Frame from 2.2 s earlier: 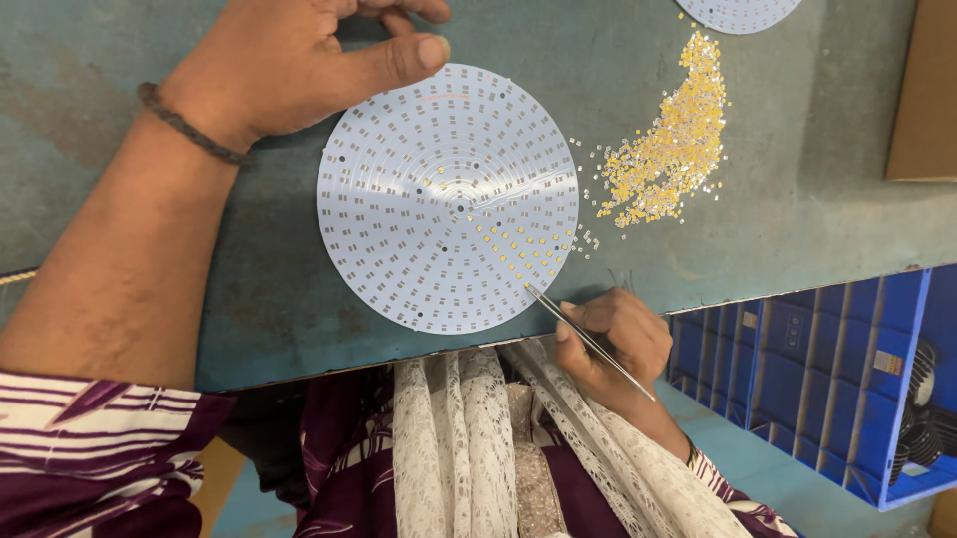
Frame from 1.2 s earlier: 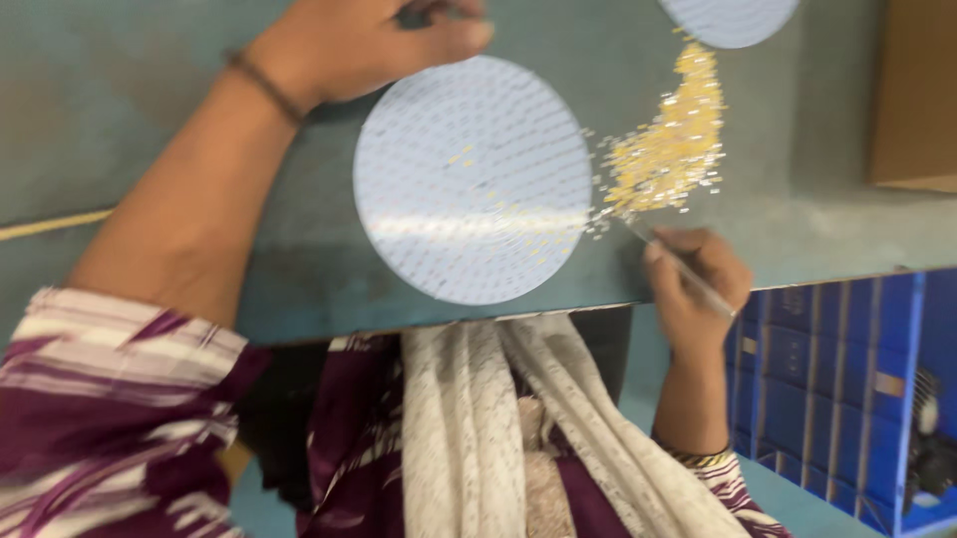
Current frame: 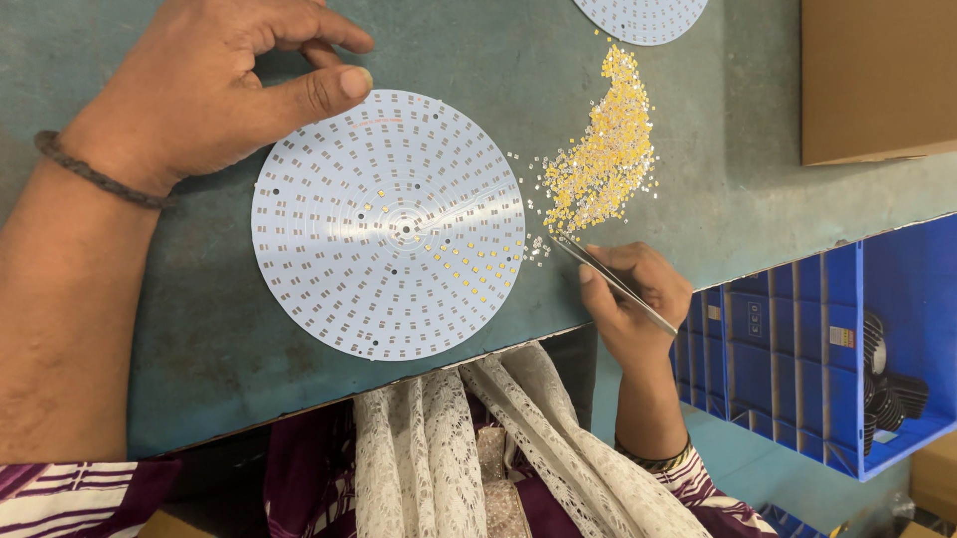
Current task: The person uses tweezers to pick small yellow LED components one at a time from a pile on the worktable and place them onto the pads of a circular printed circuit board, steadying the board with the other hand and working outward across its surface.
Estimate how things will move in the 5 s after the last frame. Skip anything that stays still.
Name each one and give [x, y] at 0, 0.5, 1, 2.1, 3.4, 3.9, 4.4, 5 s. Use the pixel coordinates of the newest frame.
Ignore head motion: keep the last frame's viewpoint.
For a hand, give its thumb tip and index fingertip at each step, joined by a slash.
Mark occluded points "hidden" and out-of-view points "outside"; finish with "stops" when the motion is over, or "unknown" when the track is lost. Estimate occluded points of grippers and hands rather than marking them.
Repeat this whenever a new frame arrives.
metal tweezers: [615, 284] [617, 285] [614, 286] [571, 326] [580, 330] [589, 314] [586, 316] [627, 293]
right hand: [586, 262]/[598, 256] [588, 262]/[596, 259] [586, 260]/[596, 255] [542, 307]/[564, 304] [542, 315]/[560, 308] [555, 303]/[572, 295] [549, 302]/[568, 297] [604, 268]/[616, 264]

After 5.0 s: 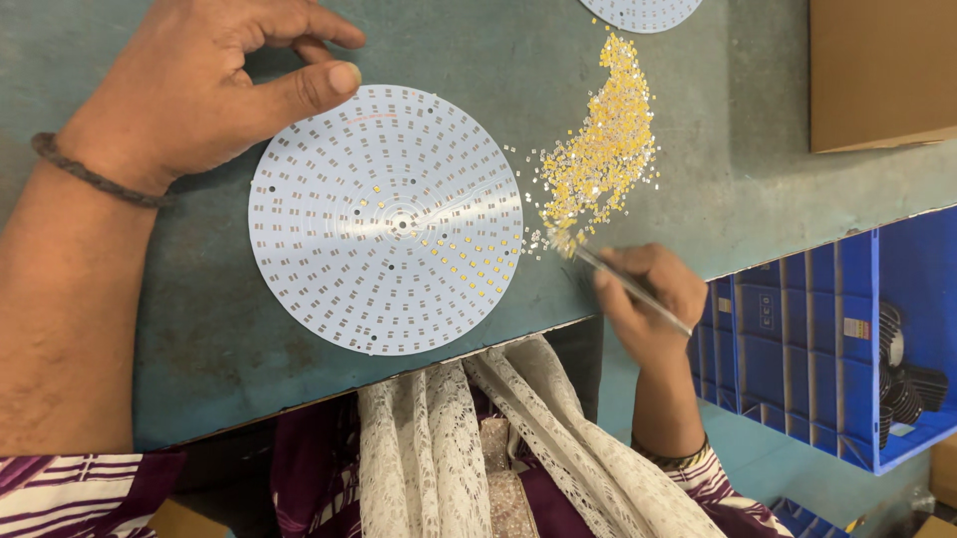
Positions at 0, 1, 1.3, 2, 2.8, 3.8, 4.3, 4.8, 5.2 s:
metal tweezers: [630, 287] [638, 309] [638, 298] [565, 352] [619, 334] [540, 360] [545, 357] [621, 319] [610, 317]
left hand: [354, 86]/[343, 40] [343, 95]/[329, 46] [345, 96]/[331, 48] [356, 93]/[321, 85] [335, 87]/[314, 75] [353, 73]/[336, 80] [364, 70]/[342, 78] [355, 87]/[319, 75] [345, 89]/[336, 45]
right hand: [606, 262]/[618, 257] [601, 291]/[615, 286] [603, 280]/[620, 276] [530, 329]/[550, 326] [589, 311]/[607, 308] [506, 331]/[526, 331] [512, 332]/[532, 332] [588, 291]/[606, 301] [580, 292]/[598, 295]

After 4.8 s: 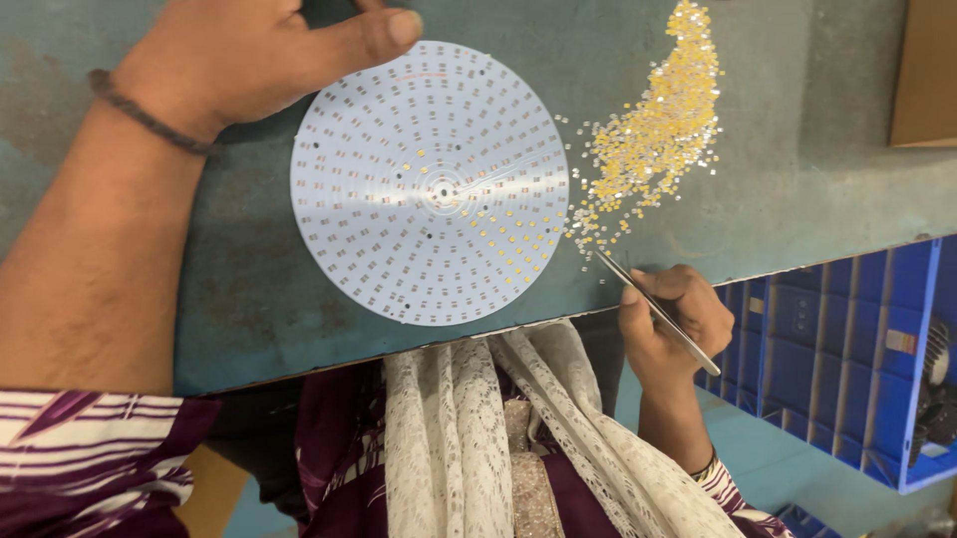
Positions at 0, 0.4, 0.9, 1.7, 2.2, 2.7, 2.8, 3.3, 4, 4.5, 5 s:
metal tweezers: [658, 311] [647, 307] [647, 308] [555, 327] [643, 277] [632, 276] [609, 300] [538, 307] [650, 283] [643, 275] [541, 320]
left hand: [404, 43]/[366, 31] [396, 44]/outside unknown
right hand: [625, 279]/[643, 290] [617, 279]/[636, 284] [609, 277]/[627, 286] [528, 298]/[548, 297] [611, 244]/[626, 245] [599, 248]/[611, 248] [573, 259]/[587, 261] [508, 279]/[530, 282] [617, 248]/[629, 252] [615, 243]/[630, 248] [513, 291]/[535, 293]

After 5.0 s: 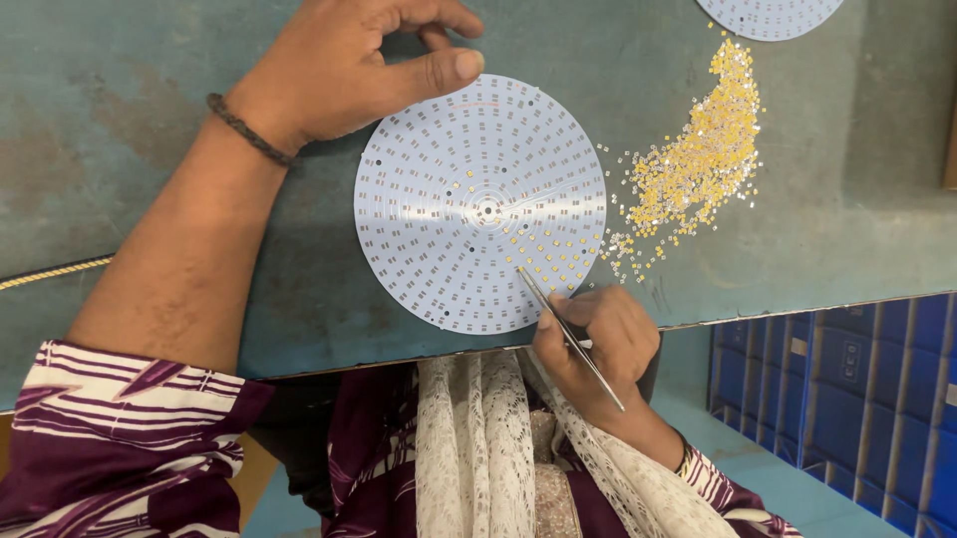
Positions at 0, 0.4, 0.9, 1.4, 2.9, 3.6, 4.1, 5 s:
metal tweezers: [571, 339] [565, 339] [690, 327] [651, 326] [589, 355] [685, 334] [681, 334] [601, 369]
right hand: [544, 309]/[567, 312] [539, 308]/[565, 316] [652, 290]/[672, 299] [618, 303]/[644, 304] [560, 324]/[582, 329] [652, 302]/[669, 307] [654, 303]/[672, 309] [570, 338]/[593, 344]

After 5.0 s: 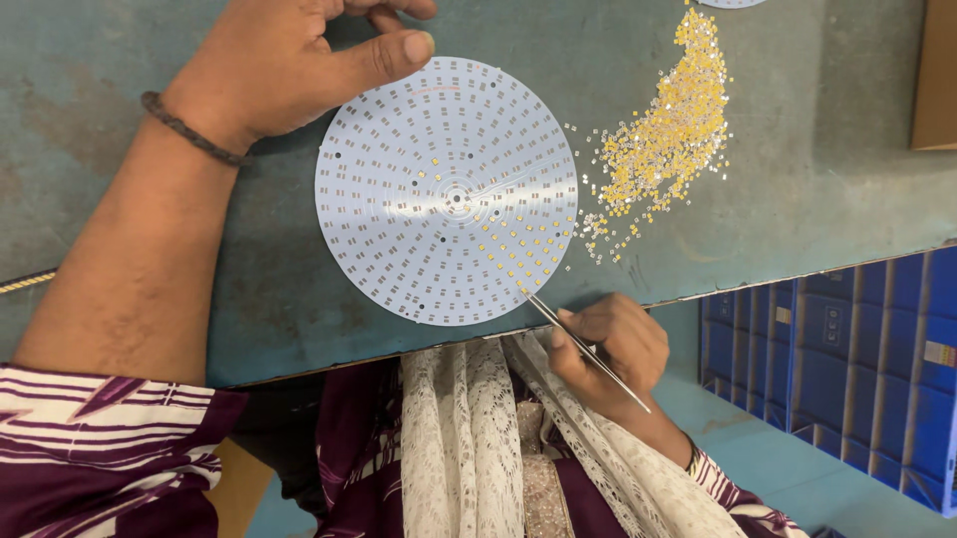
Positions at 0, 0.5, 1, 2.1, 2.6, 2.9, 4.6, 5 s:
metal tweezers: [585, 350] [600, 352] [630, 291] [799, 188] [722, 220] [659, 326] [646, 288] [668, 287]
round white circuit board: [447, 193] [447, 193] [412, 167] [405, 208] [405, 208] [405, 208] [405, 208] [406, 220]
right hand: [552, 322]/[575, 325] [571, 323]/[589, 323] [627, 283]/[610, 282] [816, 191]/[783, 151] [740, 233]/[713, 191] [631, 304]/[639, 291] [603, 273]/[611, 260] [637, 263]/[645, 264]

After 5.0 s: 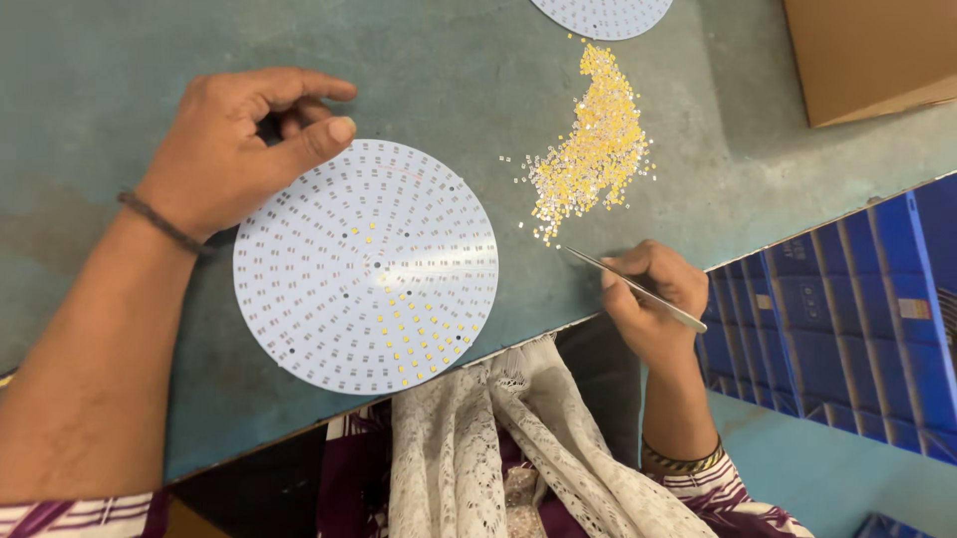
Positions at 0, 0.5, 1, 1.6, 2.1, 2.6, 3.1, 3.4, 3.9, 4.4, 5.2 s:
metal tweezers: [634, 288] [623, 295] [570, 316] [507, 345] [658, 243] [616, 296] [611, 295] [609, 294] [590, 307] [532, 307] [602, 253]
round white circuit board: [366, 266] [366, 266] [380, 279] [389, 293] [382, 300] [380, 301] [380, 301] [380, 301] [385, 296] [393, 300] [386, 306]
left hand: [349, 136]/[345, 95] [356, 146]/[346, 103] [397, 143]/[386, 108] [420, 155]/[406, 119] [398, 177]/[390, 138] [391, 182]/[384, 137] [392, 184]/[384, 136] [391, 185]/[384, 138] [405, 173]/[392, 131] [432, 170]/[416, 133] [414, 192]/[407, 147]
right hand: [600, 271]/[608, 271] [590, 282]/[611, 281] [536, 298]/[552, 302] [471, 329]/[494, 325] [632, 219]/[639, 222] [582, 280]/[601, 284] [579, 276]/[599, 280] [580, 273]/[598, 277] [547, 293]/[564, 289] [496, 313]/[505, 298] [567, 245]/[577, 233]

